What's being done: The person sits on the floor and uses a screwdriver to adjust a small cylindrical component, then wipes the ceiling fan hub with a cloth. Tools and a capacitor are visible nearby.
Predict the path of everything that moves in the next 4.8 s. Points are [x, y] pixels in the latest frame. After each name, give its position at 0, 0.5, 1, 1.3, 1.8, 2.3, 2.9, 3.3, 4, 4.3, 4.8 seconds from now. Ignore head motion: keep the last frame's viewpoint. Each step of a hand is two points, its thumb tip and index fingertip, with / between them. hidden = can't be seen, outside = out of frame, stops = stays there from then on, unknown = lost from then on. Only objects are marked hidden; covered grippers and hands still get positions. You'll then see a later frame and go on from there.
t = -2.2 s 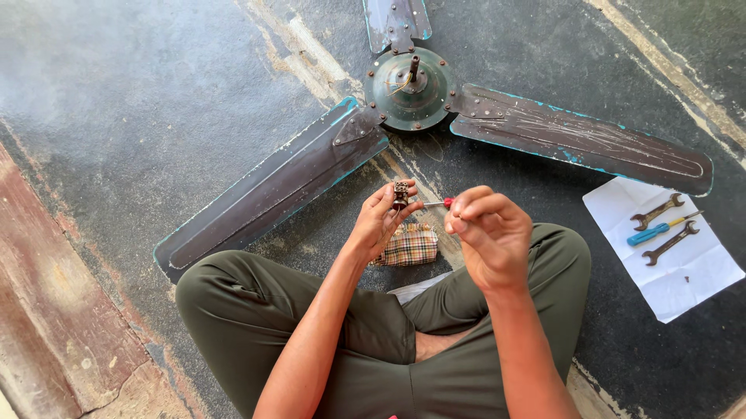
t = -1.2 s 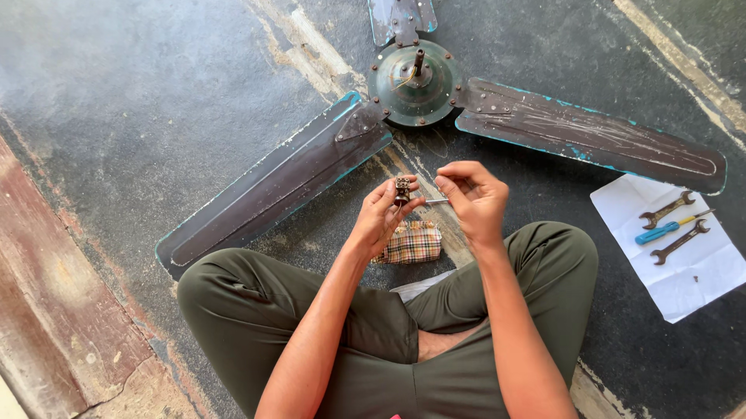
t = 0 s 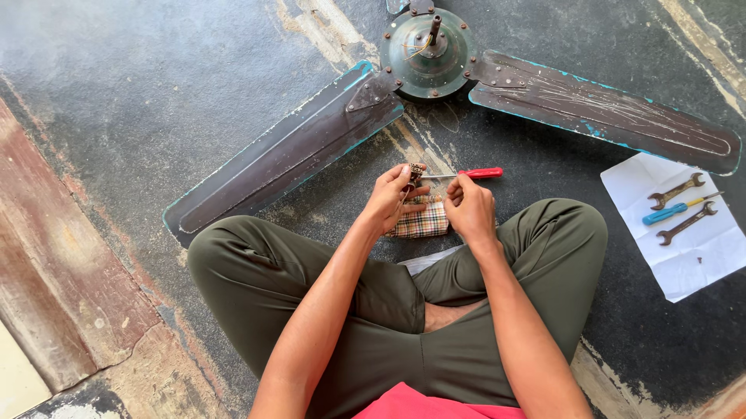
left hand: [406, 167]/[423, 169] [408, 168]/[425, 171] [409, 165]/[428, 168] [422, 177]/[429, 164] [427, 181]/[431, 168] [433, 187]/[436, 174] [433, 189]/[437, 175] [433, 191]/[437, 176] [434, 191]/[438, 177] [433, 191]/[438, 178] [432, 185]/[438, 172]
right hand: [448, 197]/[452, 192] [442, 199]/[446, 197] [464, 180]/[464, 175] [458, 177]/[460, 174] [455, 175]/[456, 169] [441, 182]/[443, 175] [440, 182]/[441, 176] [439, 183]/[441, 178] [439, 186]/[440, 179] [439, 185]/[441, 178] [462, 175]/[464, 162]

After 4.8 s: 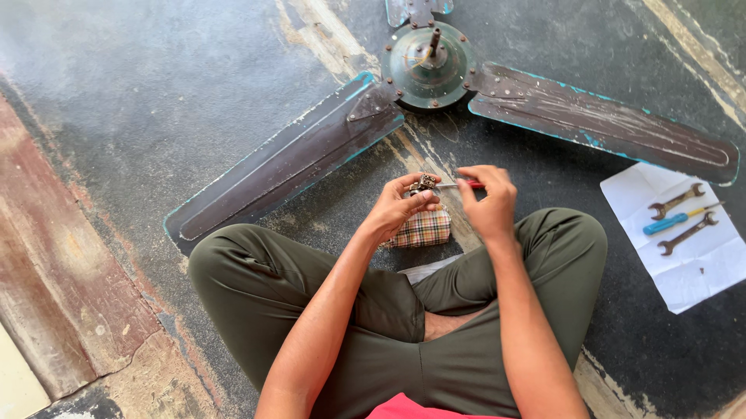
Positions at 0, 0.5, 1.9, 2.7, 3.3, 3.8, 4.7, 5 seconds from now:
small dark terminal connector block: [424, 185] [418, 176] [418, 174] stops
red-handled screwdriver: [464, 184] [463, 189] [512, 165] [511, 165] [482, 167] [438, 169] [423, 172] [416, 176]
left hand: [430, 192]/[437, 179] [425, 184]/[431, 170] [426, 181]/[432, 166] stops
right hand: [460, 182]/[462, 169] [479, 193]/[479, 180] [559, 142]/[601, 120] [557, 142]/[594, 120] [521, 127]/[564, 97] [487, 107]/[508, 61] [483, 112]/[504, 67] [479, 113]/[500, 72]

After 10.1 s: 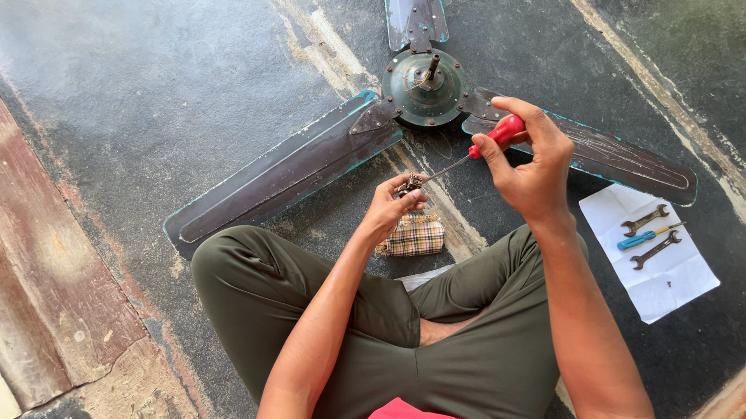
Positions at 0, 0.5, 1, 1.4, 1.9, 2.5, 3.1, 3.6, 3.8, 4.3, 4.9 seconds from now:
red-handled screwdriver: [472, 154] [493, 190] [453, 192] [457, 195] [457, 199] [454, 201] [454, 205] [450, 213] [447, 216] stops
right hand: [474, 135]/[494, 102] [508, 137]/[496, 139] [425, 185]/[425, 176] [431, 185]/[433, 176] [431, 189]/[431, 182] [427, 192]/[428, 185] [428, 195]/[429, 187] [425, 201]/[426, 195] [422, 204]/[422, 197] [417, 207]/[418, 199] [416, 207]/[417, 200]

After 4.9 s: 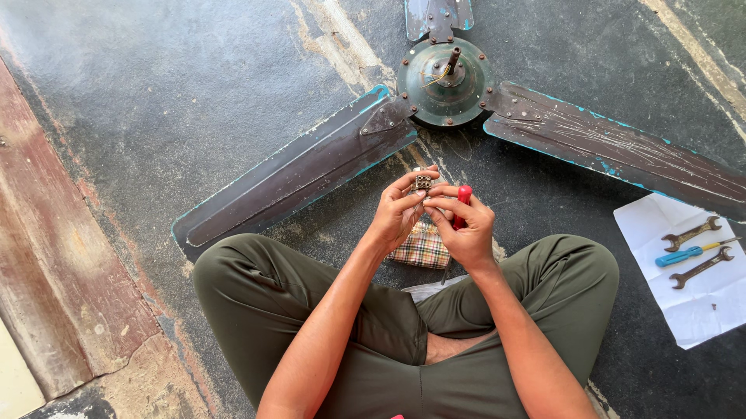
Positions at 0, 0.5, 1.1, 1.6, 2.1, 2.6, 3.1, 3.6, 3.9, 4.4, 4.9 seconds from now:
red-handled screwdriver: [458, 223] [473, 208] [471, 207] [470, 190] [480, 204] [512, 168] [496, 162] [493, 164] [492, 162] [477, 149] [482, 143]
left hand: [424, 191]/[433, 174] [429, 194]/[437, 175] [436, 197]/[440, 177] [438, 197]/[441, 177] [433, 191]/[438, 170] [434, 185]/[440, 168] stops
right hand: [428, 208]/[429, 201] [442, 189]/[445, 182] [442, 188]/[442, 182] [441, 190]/[438, 182] [488, 170]/[470, 144] [514, 145]/[573, 126] [502, 139]/[558, 112] [497, 142]/[545, 114] [495, 141]/[541, 114] [489, 133]/[523, 89] [500, 125]/[534, 83]

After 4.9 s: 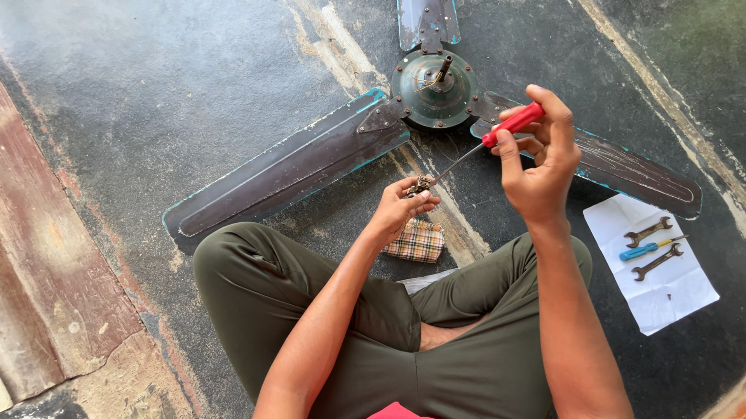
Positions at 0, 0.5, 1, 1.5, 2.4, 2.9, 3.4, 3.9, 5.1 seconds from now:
right hand: [500, 129]/[530, 95] [494, 127]/[527, 89] [487, 130]/[518, 86] [502, 131]/[522, 84] [505, 127]/[546, 86] [497, 132]/[534, 92] [488, 131]/[515, 100] [483, 128]/[515, 113] [495, 129]/[516, 107]

